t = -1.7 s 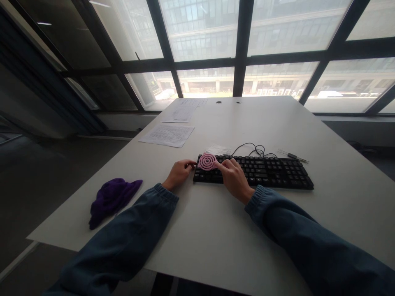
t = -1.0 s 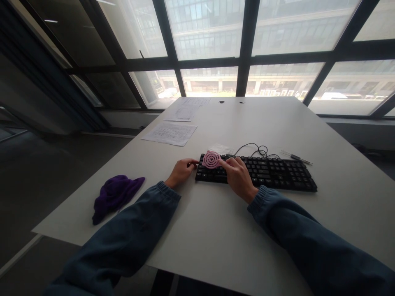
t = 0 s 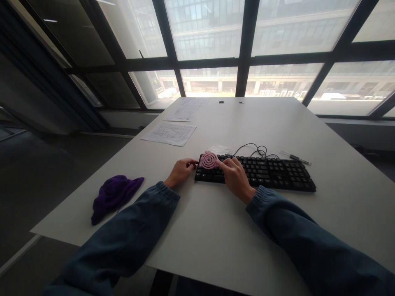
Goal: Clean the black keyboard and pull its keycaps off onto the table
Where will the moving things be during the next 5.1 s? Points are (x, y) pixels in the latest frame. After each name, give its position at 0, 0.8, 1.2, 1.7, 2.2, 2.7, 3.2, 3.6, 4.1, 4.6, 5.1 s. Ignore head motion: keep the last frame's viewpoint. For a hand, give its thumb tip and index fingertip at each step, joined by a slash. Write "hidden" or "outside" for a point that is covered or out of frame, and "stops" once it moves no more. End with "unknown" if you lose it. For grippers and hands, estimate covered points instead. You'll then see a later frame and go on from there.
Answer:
pink round spiral brush: (211, 161) (211, 164) (211, 167) (209, 172) (215, 169) (216, 161) (221, 157) (219, 156) (218, 156) (217, 161) (217, 162)
right hand: (225, 168)/(214, 161) (225, 171)/(215, 165) (226, 173)/(214, 167) (225, 175)/(213, 171) (230, 176)/(219, 170) (230, 170)/(220, 163) (232, 167)/(224, 159) (229, 166)/(223, 162) (228, 166)/(221, 161) (224, 170)/(219, 164) (223, 172)/(218, 165)

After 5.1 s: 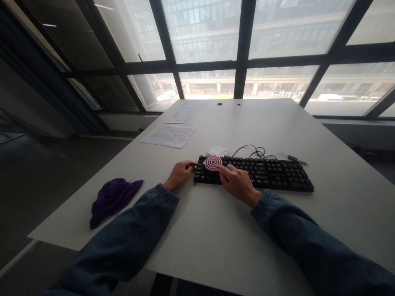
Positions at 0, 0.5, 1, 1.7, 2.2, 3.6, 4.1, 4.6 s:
pink round spiral brush: (216, 164) (216, 164) (219, 163) (213, 168) (219, 162) (223, 158) (222, 158) (221, 161)
right hand: (222, 174)/(217, 167) (222, 173)/(218, 167) (225, 172)/(220, 166) (221, 176)/(215, 170) (226, 172)/(222, 168) (228, 167)/(225, 161) stops

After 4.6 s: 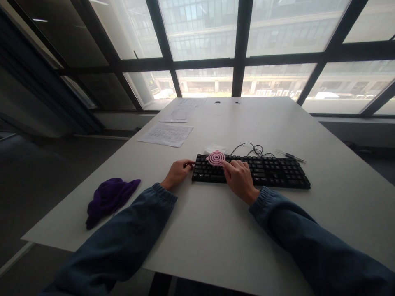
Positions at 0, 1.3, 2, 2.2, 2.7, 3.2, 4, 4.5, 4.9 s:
pink round spiral brush: (219, 160) (221, 163) (217, 170) (221, 170) (220, 172) (221, 170) (228, 162) stops
right hand: (225, 168)/(221, 162) (228, 172)/(224, 167) (226, 178)/(220, 173) (232, 178)/(224, 173) (232, 179)/(224, 174) (231, 177)/(223, 172) (237, 172)/(231, 165) stops

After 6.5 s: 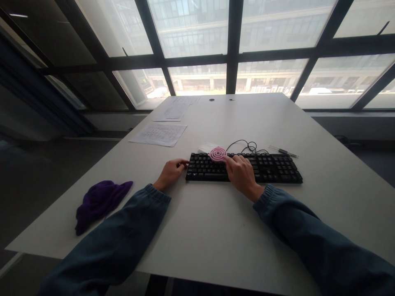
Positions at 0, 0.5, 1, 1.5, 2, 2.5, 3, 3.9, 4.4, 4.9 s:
pink round spiral brush: (221, 155) (220, 155) (218, 157) (218, 157) (220, 158) (220, 159) (220, 158) (221, 158) (221, 163) (220, 164)

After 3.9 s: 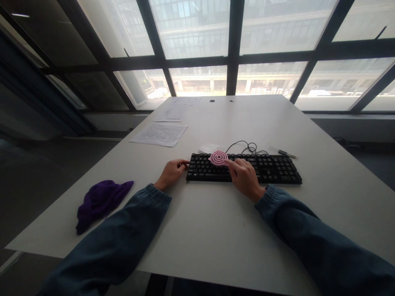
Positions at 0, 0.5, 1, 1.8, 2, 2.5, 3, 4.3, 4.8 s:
pink round spiral brush: (222, 159) (222, 163) (221, 164) (219, 164) (220, 164) (217, 167) (215, 172) (220, 169) (226, 165)
left hand: (185, 165)/(190, 163) (185, 165)/(190, 163) (185, 165)/(190, 163) (185, 165)/(190, 163) (185, 165)/(190, 163) (185, 165)/(190, 163) (185, 165)/(190, 163) (200, 176)/(205, 168) (202, 172)/(205, 167)
right hand: (229, 166)/(225, 161) (232, 171)/(226, 166) (230, 171)/(224, 166) (230, 172)/(223, 167) (230, 172)/(223, 167) (229, 174)/(221, 170) (228, 177)/(220, 174) (230, 175)/(223, 171) (236, 172)/(229, 168)

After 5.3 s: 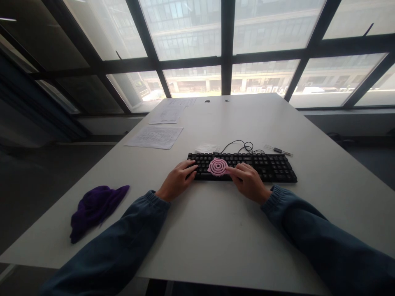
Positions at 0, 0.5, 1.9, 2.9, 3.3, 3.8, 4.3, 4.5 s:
pink round spiral brush: (221, 167) (220, 166) (223, 155) (218, 164) (218, 168) (219, 167) (223, 164) (224, 162)
left hand: (196, 173)/(200, 167) (198, 175)/(203, 167) (201, 178)/(208, 173) stops
right hand: (231, 174)/(223, 170) (230, 173)/(224, 169) (230, 163)/(227, 158) (228, 172)/(222, 167) (228, 175)/(222, 172) (230, 174)/(223, 170) (233, 172)/(226, 167) (234, 170)/(229, 165)

